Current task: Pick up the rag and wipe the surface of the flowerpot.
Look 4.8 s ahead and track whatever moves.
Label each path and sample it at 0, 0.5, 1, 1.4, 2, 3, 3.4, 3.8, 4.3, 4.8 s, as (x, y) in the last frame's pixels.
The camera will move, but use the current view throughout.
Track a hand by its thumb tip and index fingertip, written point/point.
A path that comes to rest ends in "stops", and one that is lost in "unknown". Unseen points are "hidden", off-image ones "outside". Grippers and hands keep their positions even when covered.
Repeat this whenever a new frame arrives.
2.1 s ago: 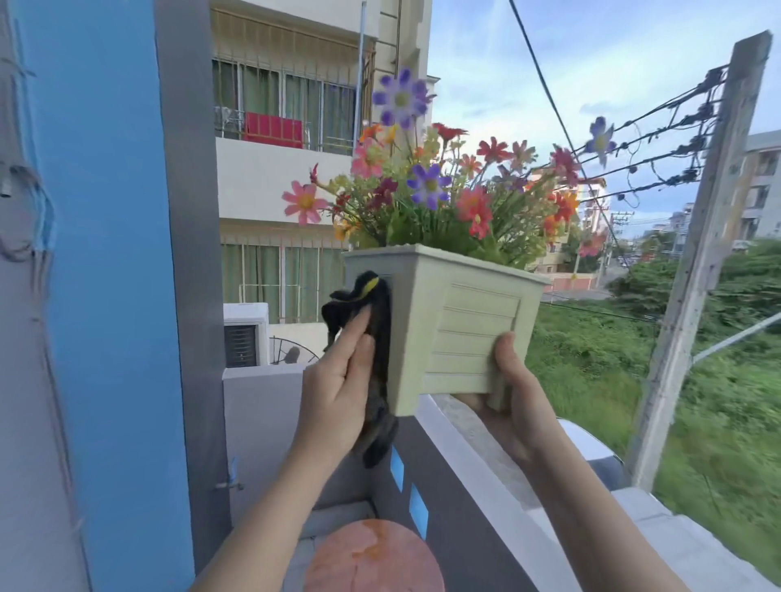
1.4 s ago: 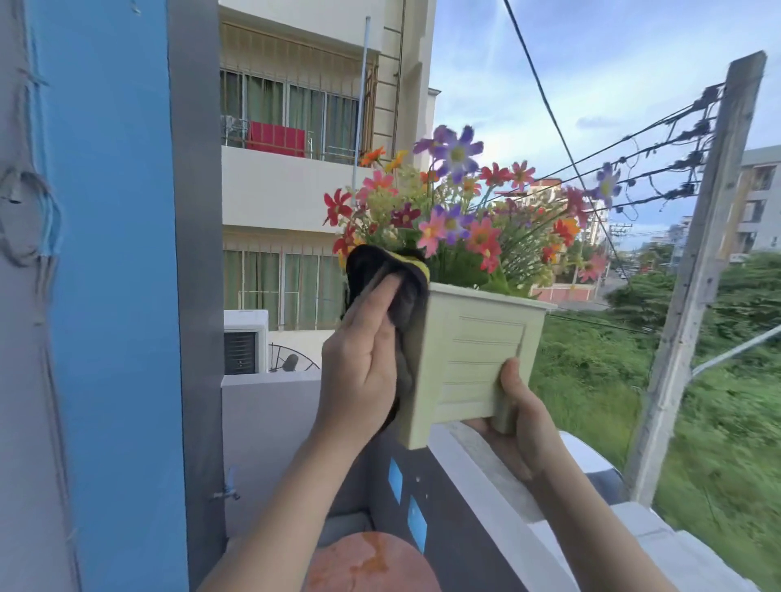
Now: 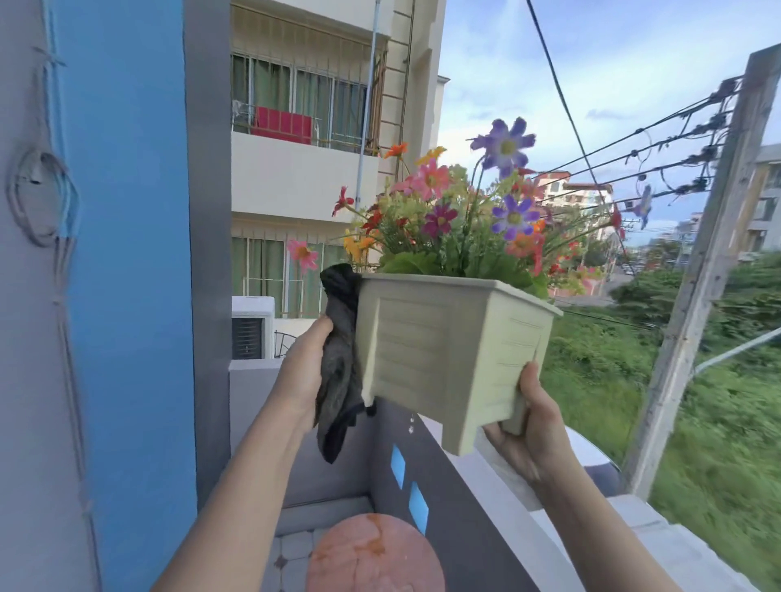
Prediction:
cream flowerpot with colorful flowers: (454, 327) (414, 306) (440, 314) (446, 309) (440, 299) (449, 298) (463, 287) (455, 309) (462, 360) (516, 422)
dark gray and yellow rag: (342, 360) (326, 348) (366, 330) (366, 342) (380, 368) (373, 320) (417, 424) (340, 351) (380, 421) (423, 507)
left hand: (342, 315)/(370, 322) (362, 331)/(343, 322) (390, 325)/(364, 309) (366, 300)/(366, 278) (379, 392)/(401, 362) (367, 292)/(391, 287) (413, 444)/(446, 430) (333, 355)/(321, 329) (365, 372)/(384, 384) (426, 472)/(430, 486)
right hand: (537, 377)/(488, 355) (514, 351)/(474, 337) (454, 341)/(452, 328) (473, 335)/(458, 329) (471, 327)/(468, 304) (499, 323)/(459, 325) (518, 325)/(487, 328) (506, 343)/(471, 335) (507, 397)/(480, 390) (530, 447)/(530, 453)

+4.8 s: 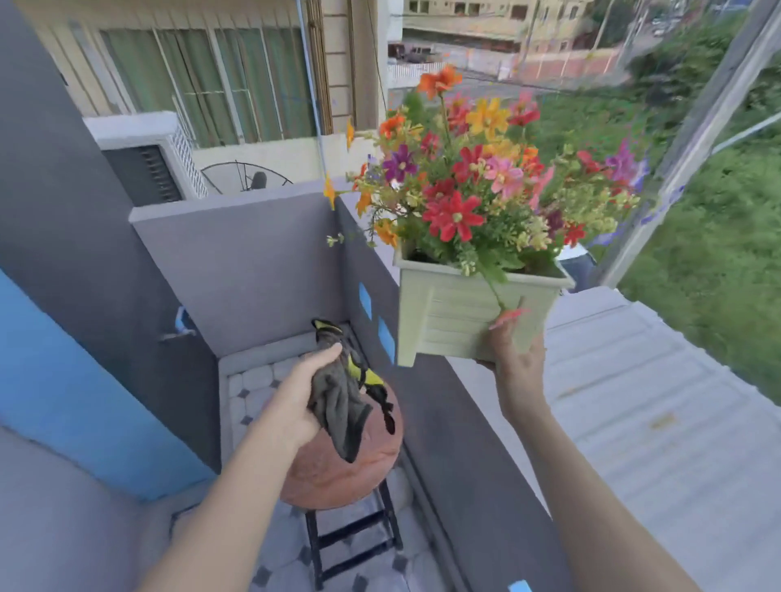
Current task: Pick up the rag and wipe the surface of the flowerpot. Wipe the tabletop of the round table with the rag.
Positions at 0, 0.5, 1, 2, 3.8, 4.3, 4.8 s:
cream flowerpot with colorful flowers: (478, 269) (473, 309) (473, 318) (480, 329) hidden hidden (478, 331)
dark gray and yellow rag: (344, 391) (347, 408) (334, 398) (317, 445) (358, 395) (322, 383) (275, 420)
left hand: (347, 348)/(356, 361) (339, 384)/(348, 381) (327, 384)/(333, 380) (352, 447)/(344, 434) (377, 393)/(375, 372) (340, 375)/(324, 360) (294, 402)/(267, 395)
right hand: (495, 311)/(496, 309) (484, 341)/(496, 337) (480, 349)/(491, 342) (485, 346)/(485, 357) unknown

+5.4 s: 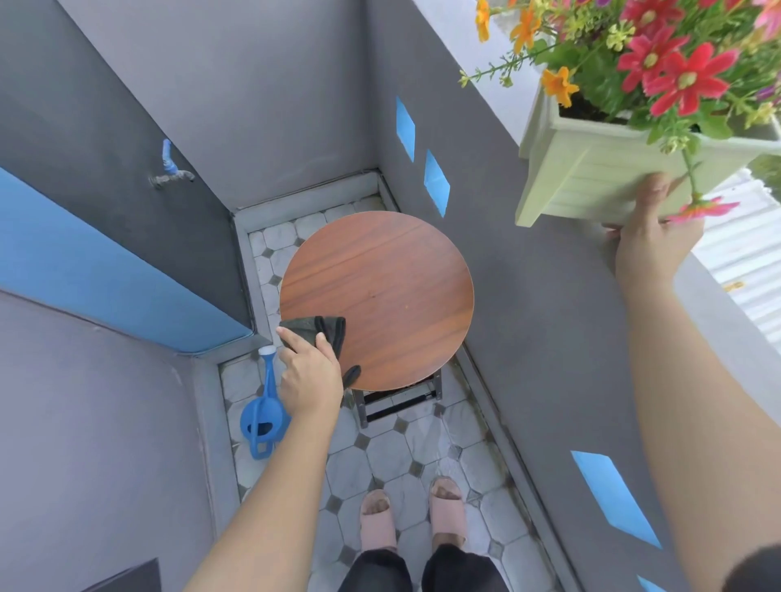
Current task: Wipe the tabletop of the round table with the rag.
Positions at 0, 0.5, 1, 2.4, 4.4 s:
dark gray and yellow rag: (317, 344) (409, 340) (426, 322) (306, 281) (317, 263)
left hand: (317, 336)/(275, 329) (433, 321)/(388, 312) (441, 329)/(418, 305) (339, 271)/(335, 248) (321, 233)/(307, 226)
right hand: (673, 155)/(655, 181) (668, 160)/(652, 192) (653, 169)/(644, 196) (654, 172)/(642, 189) unknown

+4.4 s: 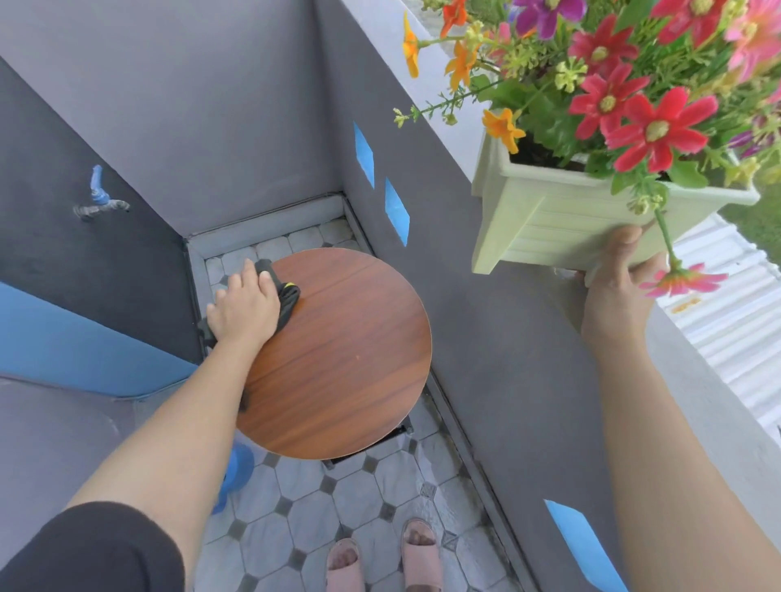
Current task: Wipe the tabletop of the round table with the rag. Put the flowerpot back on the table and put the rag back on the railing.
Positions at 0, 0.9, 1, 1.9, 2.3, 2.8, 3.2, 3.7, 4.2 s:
cream flowerpot with colorful flowers: hidden (380, 267) (333, 308) (287, 375) (291, 401) (289, 383) stops
dark gray and yellow rag: (259, 308) (239, 397) (237, 398) (233, 387) (238, 392) (164, 513) outside hidden outside
left hand: (262, 275)/(248, 266) (210, 355)/(218, 382) (209, 357)/(217, 380) (205, 354)/(214, 381) (206, 354)/(212, 388) (113, 460)/(138, 481) outside unknown

